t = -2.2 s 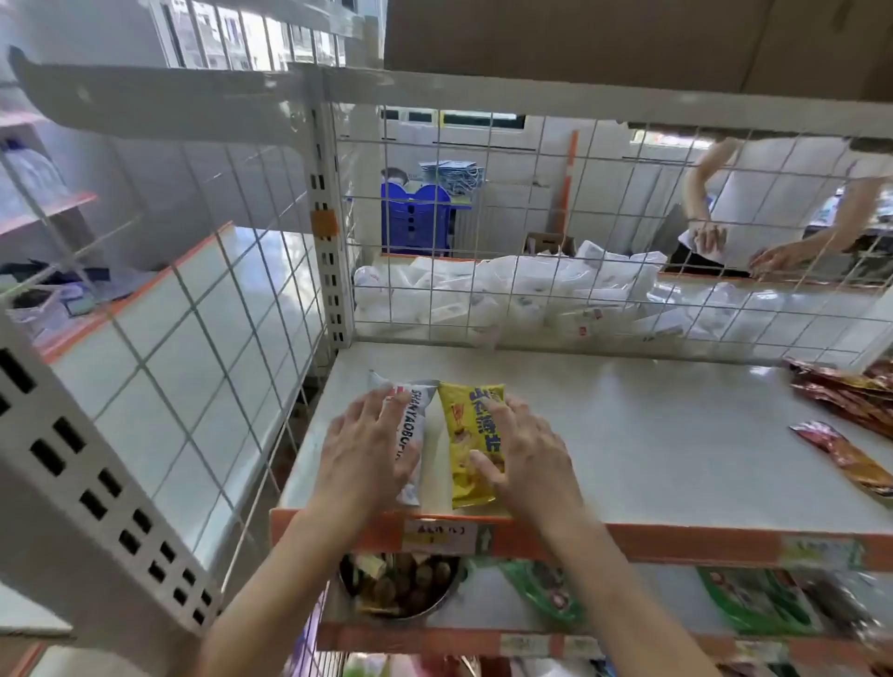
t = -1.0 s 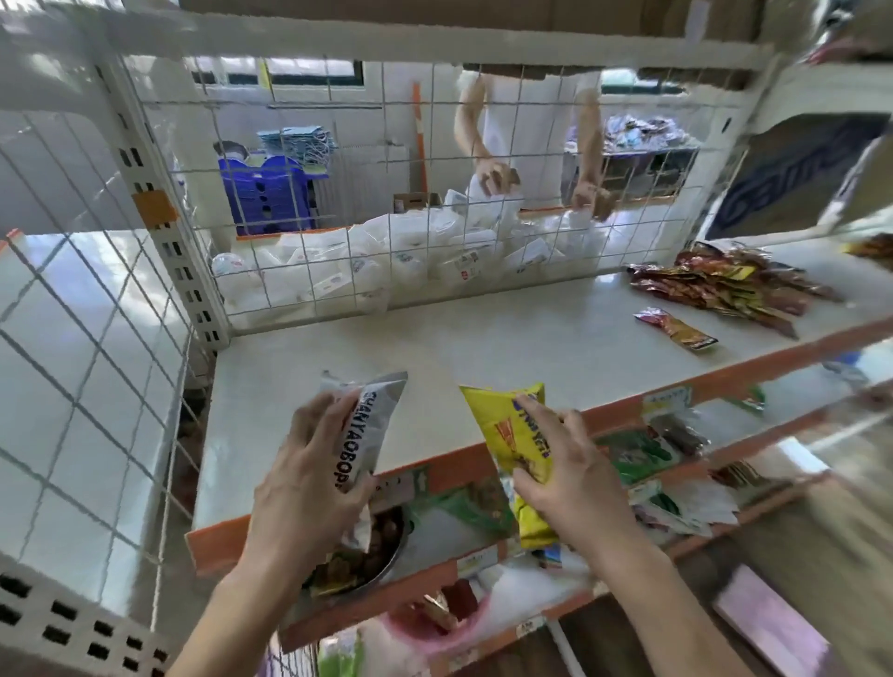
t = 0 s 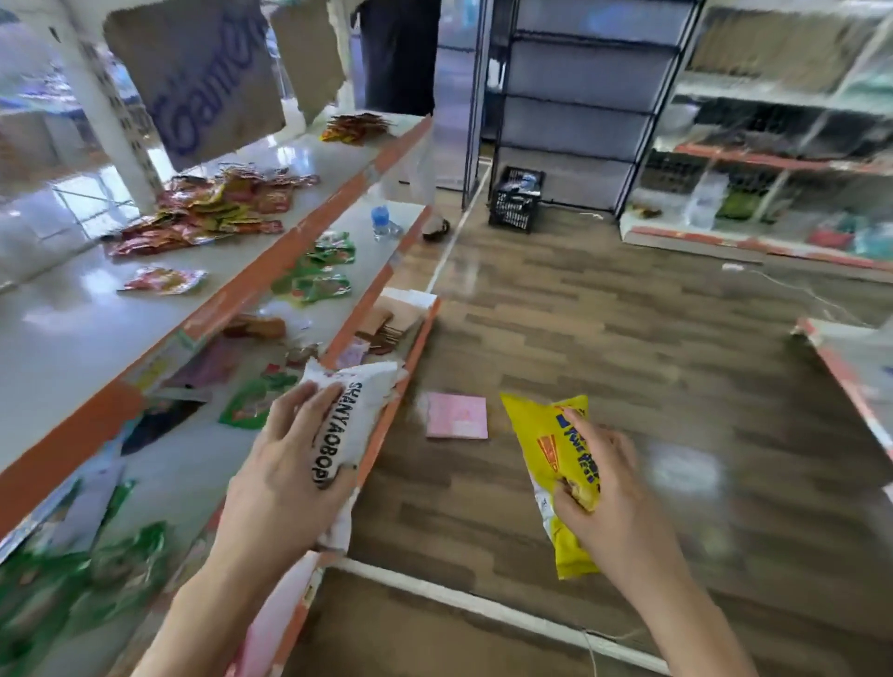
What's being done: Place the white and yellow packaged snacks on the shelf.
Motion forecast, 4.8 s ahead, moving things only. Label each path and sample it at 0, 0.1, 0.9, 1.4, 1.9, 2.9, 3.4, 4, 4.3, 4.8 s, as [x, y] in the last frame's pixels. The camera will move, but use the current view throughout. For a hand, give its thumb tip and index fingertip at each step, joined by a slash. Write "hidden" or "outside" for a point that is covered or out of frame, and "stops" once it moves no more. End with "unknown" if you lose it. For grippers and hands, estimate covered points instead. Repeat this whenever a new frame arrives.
white yam chip bag: [342, 444] [387, 421] [615, 318] [712, 293] [741, 232] [862, 183] outside outside outside outside
yellow yam chip bag: [558, 477] [588, 473] [751, 416] [839, 370] [839, 282] outside outside outside outside outside
left hand: [352, 456]/[336, 377] [397, 438]/[390, 361] [611, 334]/[641, 282] [705, 306]/[733, 262] [733, 244]/[763, 208] [859, 194]/[885, 163] outside outside outside outside
right hand: [556, 486]/[561, 408] [584, 483]/[597, 409] [736, 429]/[797, 376] [827, 384]/[888, 339] [829, 293]/[885, 258] outside outside outside outside outside

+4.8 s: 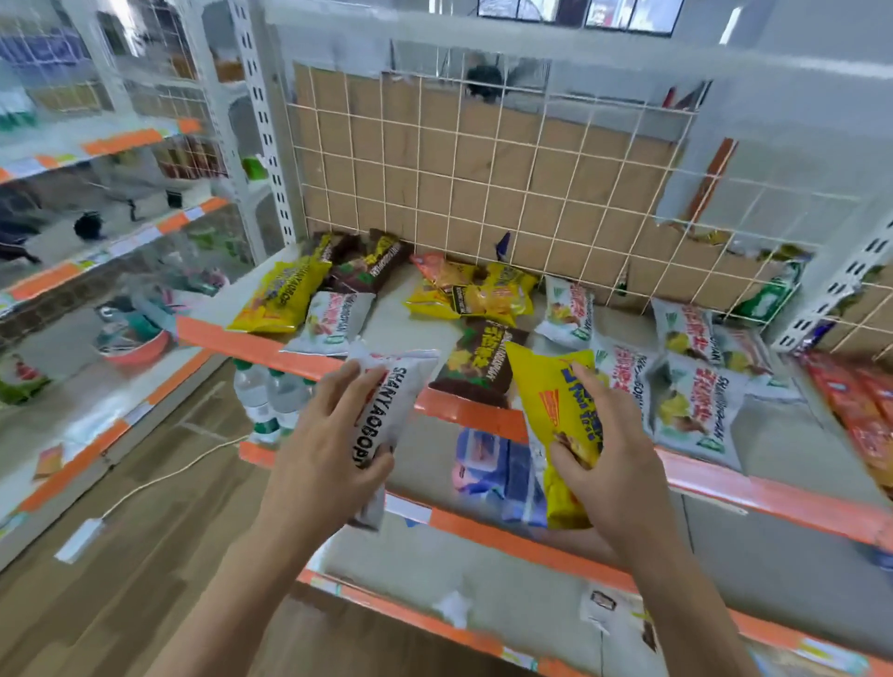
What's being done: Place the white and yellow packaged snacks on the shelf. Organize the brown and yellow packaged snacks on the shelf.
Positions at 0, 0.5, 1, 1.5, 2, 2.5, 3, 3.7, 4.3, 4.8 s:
white yam chip bag: [378, 423] [409, 331] [359, 278] [346, 261] [370, 267] [482, 293] [557, 365] [581, 364] [568, 364] [568, 364]
yellow yam chip bag: [561, 430] [546, 331] [437, 293] [407, 327] stops
left hand: [387, 449]/[384, 366] [421, 344]/[415, 288] [367, 281]/[365, 233] [345, 264]/[354, 220] [369, 274]/[380, 226] [488, 294]/[500, 251] [571, 367]/[573, 315] [612, 360]/[586, 316] [393, 296]/[386, 270] [360, 314]/[351, 306]
right hand: [553, 439]/[571, 362] [536, 342]/[552, 284] [432, 302]/[448, 256] [395, 328]/[423, 292] [415, 293]/[445, 271] [587, 330]/[613, 302] [672, 367]/[692, 326] [656, 365]/[665, 327] [557, 320]/[566, 291] [482, 323]/[499, 294]

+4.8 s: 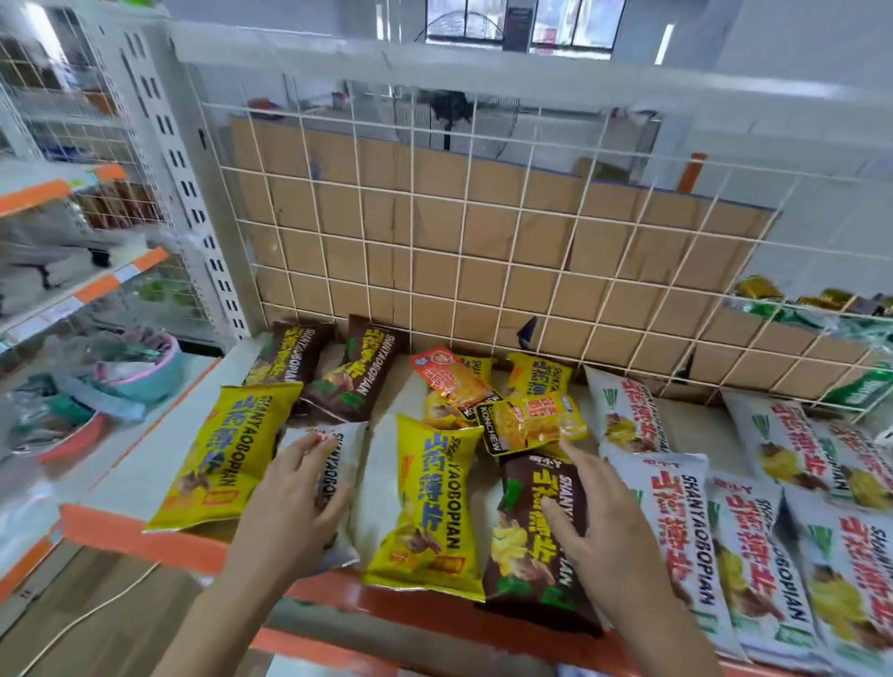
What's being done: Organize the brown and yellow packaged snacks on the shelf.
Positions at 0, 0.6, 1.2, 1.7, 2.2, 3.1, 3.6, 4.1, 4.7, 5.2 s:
white yam chip bag: [324, 489] [316, 487] [318, 489] [323, 489] [305, 471] [138, 387] [139, 391] [215, 399] [528, 445] [720, 479]
brown yam chip bag: [537, 537] [528, 524] [546, 538] [574, 571] [568, 531] [312, 447] [302, 462] [309, 472] stops
left hand: [349, 482]/[332, 451] [357, 496]/[332, 452] [360, 506]/[337, 431] [348, 508]/[342, 438] [322, 498]/[315, 421] [156, 421]/[158, 348] [162, 425]/[160, 348] [238, 431]/[236, 360] [524, 488]/[540, 397] [651, 508]/[651, 432]
right hand: [538, 493]/[551, 435] [484, 522]/[537, 459] [519, 538]/[554, 474] [548, 566]/[581, 498] [546, 531]/[570, 457] [288, 451]/[327, 394] [262, 457]/[324, 412] [296, 466]/[330, 415] [537, 438]/[529, 415] [720, 453]/[723, 443]

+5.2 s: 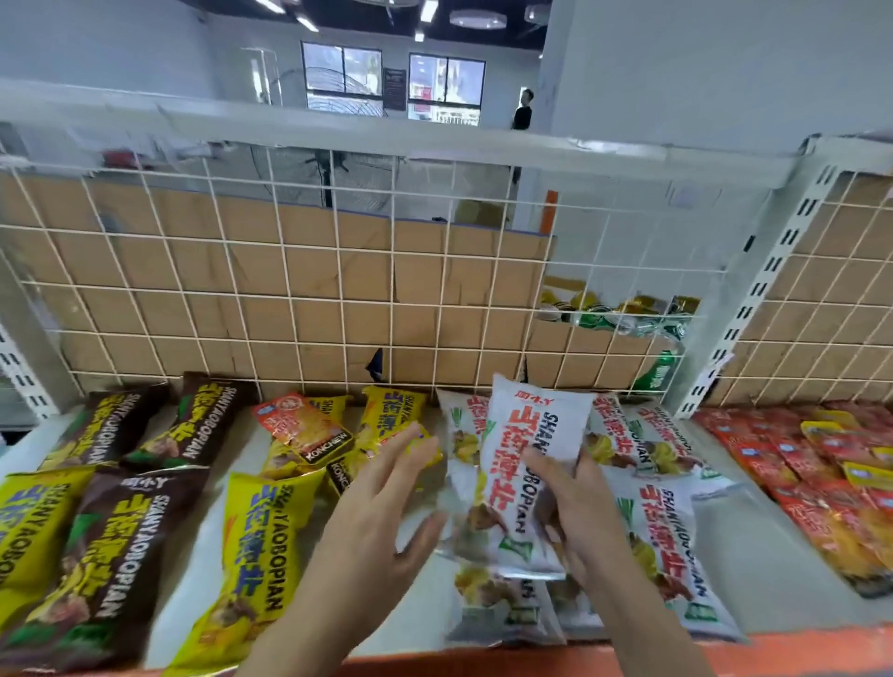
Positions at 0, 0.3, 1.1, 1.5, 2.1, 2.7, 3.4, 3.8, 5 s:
white yam chip bag: [522, 475] [576, 416] [545, 438] stops
yellow yam chip bag: [28, 537] [28, 537] [28, 537] [28, 537] [28, 537] [28, 537] [25, 557] outside [395, 567]
left hand: [449, 516]/[449, 442] [398, 518]/[403, 466] [402, 498]/[399, 455] [397, 541]/[389, 500] [409, 549]/[405, 522] [221, 560]/[231, 510] [30, 552]/outside outside [276, 539]/[307, 465]
right hand: [522, 451]/[526, 441] [579, 390]/[584, 393] [542, 425]/[540, 421] [517, 428]/[525, 395] [520, 438]/[528, 402] [432, 454]/[442, 409] [237, 516]/[288, 455] [215, 544]/[262, 469] [375, 533]/[410, 502]

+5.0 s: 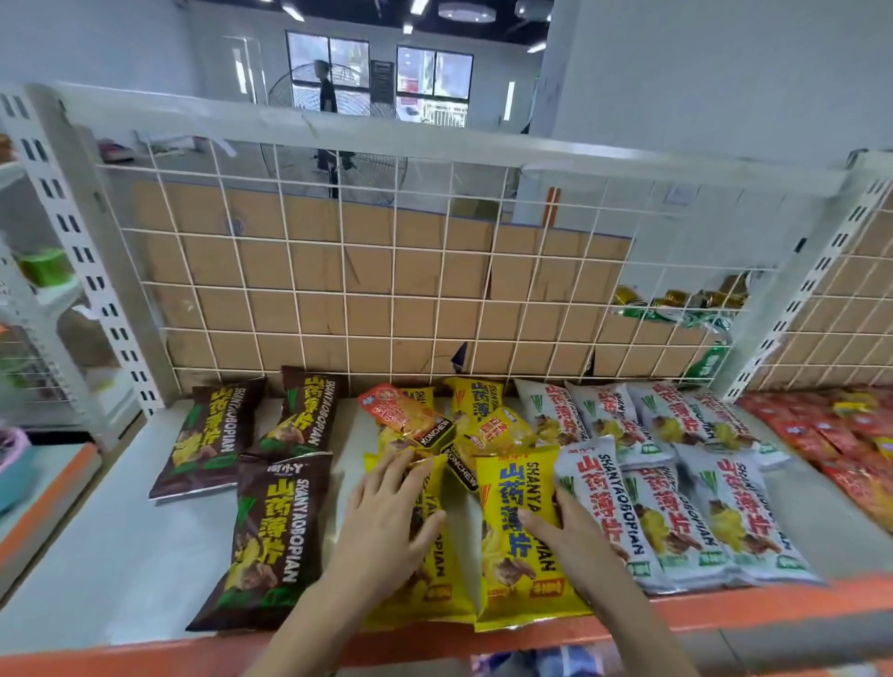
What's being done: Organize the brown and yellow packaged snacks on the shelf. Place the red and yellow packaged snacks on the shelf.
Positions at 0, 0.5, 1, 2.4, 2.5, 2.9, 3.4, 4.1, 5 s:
yellow yam chip bag: [523, 535] [504, 533] [499, 535] [502, 516] [502, 516] [502, 516] [502, 516] [502, 516] hidden
red Konchew snack packet: [407, 416] [407, 416] [407, 416] [410, 393] [406, 384] [377, 407] [367, 490] [625, 583] outside
yellow Konchew snack packet: [491, 438] [491, 438] [491, 438] [489, 406] [496, 397] [527, 424] [544, 525] outside outside
left hand: [441, 510]/[434, 448] [434, 510]/[431, 455] [435, 510]/[432, 453] [412, 386]/[398, 372] [404, 377]/[400, 368] [371, 393]/[376, 383] [366, 470]/[375, 448] [614, 555]/[619, 536] outside
right hand: [508, 505]/[523, 479] [506, 498]/[525, 447] [465, 508]/[502, 453] [497, 393]/[510, 380] [508, 383]/[516, 369] [540, 398]/[549, 390] [560, 491]/[579, 477] outside outside

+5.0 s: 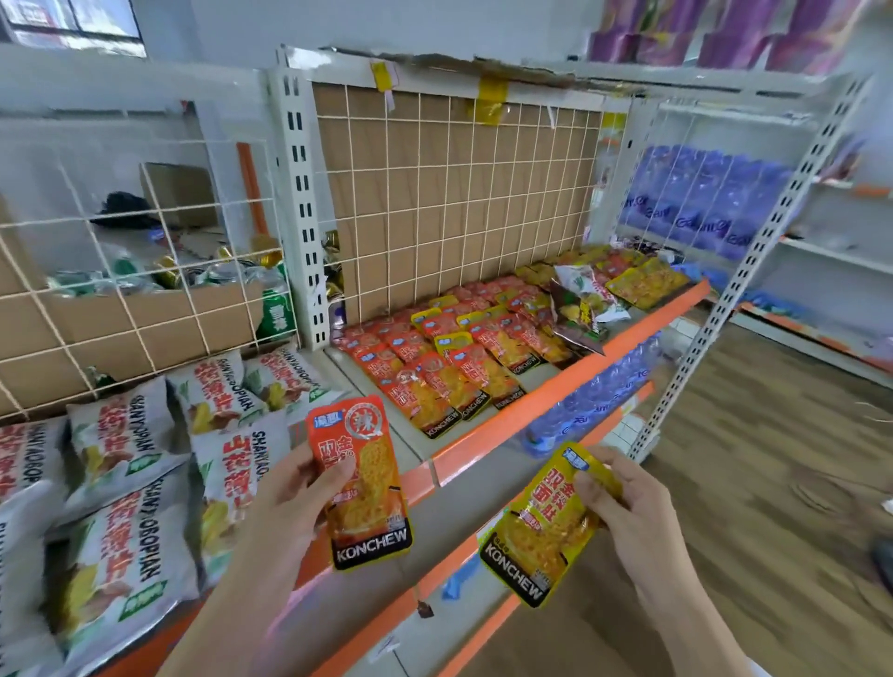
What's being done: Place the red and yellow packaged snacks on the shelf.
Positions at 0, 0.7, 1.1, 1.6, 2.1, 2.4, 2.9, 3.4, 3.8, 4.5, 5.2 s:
red Konchew snack packet: [359, 482] [489, 360] [544, 327] [531, 344] [529, 344] [541, 341] hidden hidden hidden hidden hidden
yellow Konchew snack packet: [550, 522] [612, 368] [657, 323] [626, 297] [620, 284] [638, 269] [659, 261] [641, 283] [652, 274] stops
left hand: [356, 462]/[359, 438] [474, 358]/[469, 348] [520, 331]/[520, 333] [518, 353]/[487, 319] [515, 349]/[485, 312] [537, 308]/[517, 278] [583, 279]/[583, 255] [579, 298]/[565, 282] [582, 296]/[556, 286] [587, 307]/[545, 291] [596, 296]/[546, 303]
right hand: [574, 464]/[562, 462] [622, 347]/[609, 348] [640, 311]/[640, 309] [613, 293]/[614, 286] [609, 279]/[611, 272] [628, 263]/[631, 262] [636, 257]/[641, 253] [600, 287]/[589, 277] [609, 282]/[598, 271] [588, 306]/[584, 268] [592, 303]/[590, 274]

